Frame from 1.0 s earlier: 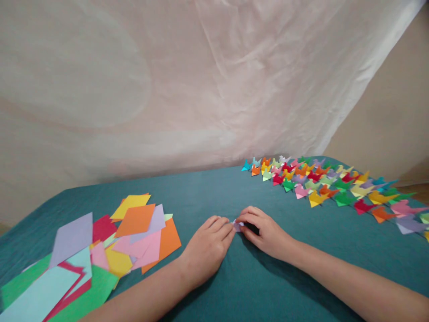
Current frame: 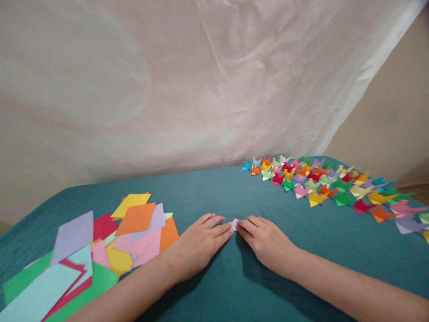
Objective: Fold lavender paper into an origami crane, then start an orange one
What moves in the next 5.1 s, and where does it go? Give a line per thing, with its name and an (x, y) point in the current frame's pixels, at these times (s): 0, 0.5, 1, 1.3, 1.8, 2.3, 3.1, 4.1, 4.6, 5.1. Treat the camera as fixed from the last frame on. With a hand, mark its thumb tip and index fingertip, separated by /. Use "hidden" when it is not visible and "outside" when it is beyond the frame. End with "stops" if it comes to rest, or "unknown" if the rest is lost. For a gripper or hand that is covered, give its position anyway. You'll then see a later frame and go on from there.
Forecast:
left hand: (223, 243)/(237, 233) (220, 244)/(232, 233) (219, 248)/(232, 231) (219, 248)/(231, 233) (217, 244)/(227, 234) (226, 246)/(236, 233) (230, 245)/(235, 232) (228, 241)/(235, 230) (224, 239)/(229, 232) (225, 236)/(229, 237)
right hand: (244, 236)/(238, 231) (244, 236)/(238, 232) (245, 235)/(238, 232) (245, 236)/(238, 231) (246, 236)/(240, 232) (246, 238)/(241, 235) (251, 240)/(244, 236) (241, 235)/(234, 227) (243, 232)/(239, 229) (244, 228)/(239, 227)

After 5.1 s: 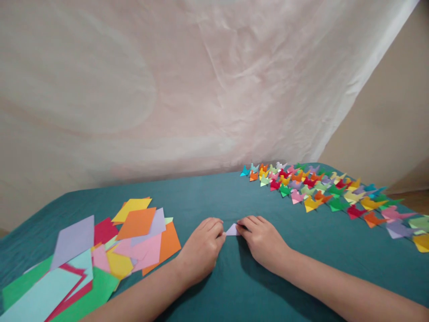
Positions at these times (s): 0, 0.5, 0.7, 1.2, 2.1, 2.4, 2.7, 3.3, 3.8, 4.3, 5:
folded lavender paper: (232, 230) (234, 230) (234, 231) (232, 233) (238, 226) (238, 221) (237, 221) (234, 229) (235, 233) (234, 228) (235, 229)
left hand: (224, 240)/(228, 241) (221, 241)/(227, 241) (228, 242)/(227, 234) (227, 237)/(227, 239) (240, 233)/(236, 244) (239, 229)/(237, 243) (238, 227)/(237, 239) (231, 221)/(229, 231) (235, 226)/(236, 232) (230, 220)/(230, 227) (233, 224)/(233, 228)
right hand: (242, 233)/(237, 231) (238, 235)/(237, 226) (239, 236)/(237, 227) (236, 241)/(233, 229) (239, 225)/(239, 231) (243, 218)/(239, 224) (241, 222)/(242, 231) (241, 222)/(238, 229) (239, 229)/(241, 231) stops

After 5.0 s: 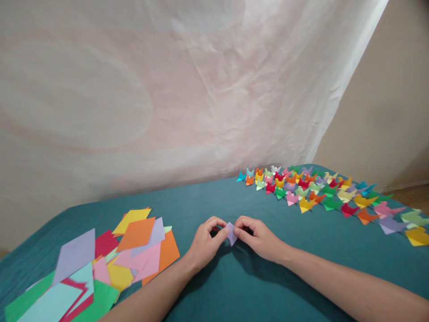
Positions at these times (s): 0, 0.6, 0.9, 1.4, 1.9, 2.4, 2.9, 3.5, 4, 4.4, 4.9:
left hand: (229, 229)/(230, 233) (227, 226)/(226, 227) (226, 229)/(226, 225) (225, 231)/(229, 232) (227, 236)/(236, 233) (232, 245)/(238, 232) stops
right hand: (236, 230)/(236, 237) (237, 225)/(239, 232) (238, 227)/(237, 226) (238, 230)/(237, 233) (237, 231)/(236, 234) (243, 233)/(238, 231) (242, 234)/(246, 237) stops

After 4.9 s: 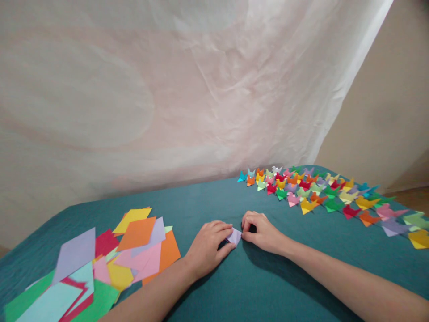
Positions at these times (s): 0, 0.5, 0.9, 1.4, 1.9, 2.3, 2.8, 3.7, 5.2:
left hand: (234, 247)/(238, 232) (234, 245)/(236, 229) (234, 242)/(235, 228) (234, 245)/(234, 229) (232, 239)/(237, 232) (227, 236)/(235, 226) (228, 235)/(233, 226) (229, 235)/(233, 227) (230, 230)/(235, 227)
right hand: (244, 234)/(247, 236) (243, 235)/(237, 233) (242, 234)/(236, 235) (242, 233)/(236, 234) (241, 233)/(235, 234) (240, 233)/(235, 235) (242, 231)/(239, 233) (234, 233)/(234, 233) (234, 231)/(236, 232)

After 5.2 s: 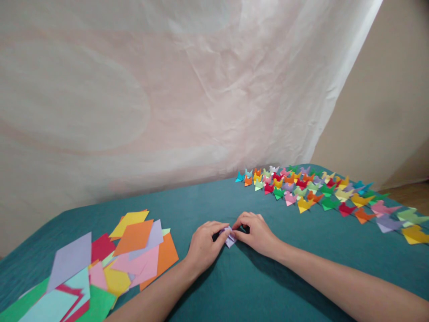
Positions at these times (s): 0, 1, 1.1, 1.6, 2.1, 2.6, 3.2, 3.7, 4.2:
left hand: (228, 231)/(233, 228) (228, 228)/(235, 230) (228, 229)/(235, 229) (235, 241)/(234, 225) (232, 239)/(235, 227) (232, 237)/(236, 229) (232, 239)/(235, 232) (231, 238)/(235, 234) (232, 240)/(237, 237)

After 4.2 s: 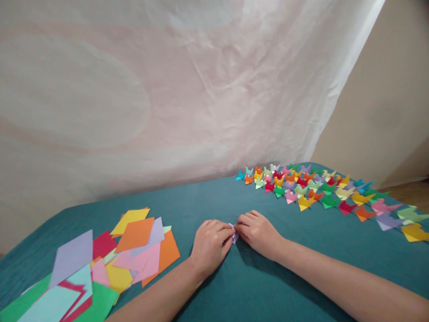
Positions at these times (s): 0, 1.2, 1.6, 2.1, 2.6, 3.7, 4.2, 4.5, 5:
left hand: (234, 237)/(238, 234) (223, 245)/(236, 233) (226, 243)/(237, 235) (227, 243)/(236, 234) (228, 243)/(237, 234) (222, 249)/(236, 248) (226, 250)/(232, 244) (223, 240)/(230, 236) (222, 235)/(230, 230)
right hand: (238, 230)/(236, 232) (243, 231)/(235, 232) (238, 236)/(239, 239) (237, 242)/(239, 245) (241, 243)/(236, 251) (242, 232)/(236, 233) (239, 235)/(235, 234) (238, 235)/(233, 231) (237, 237)/(230, 231)

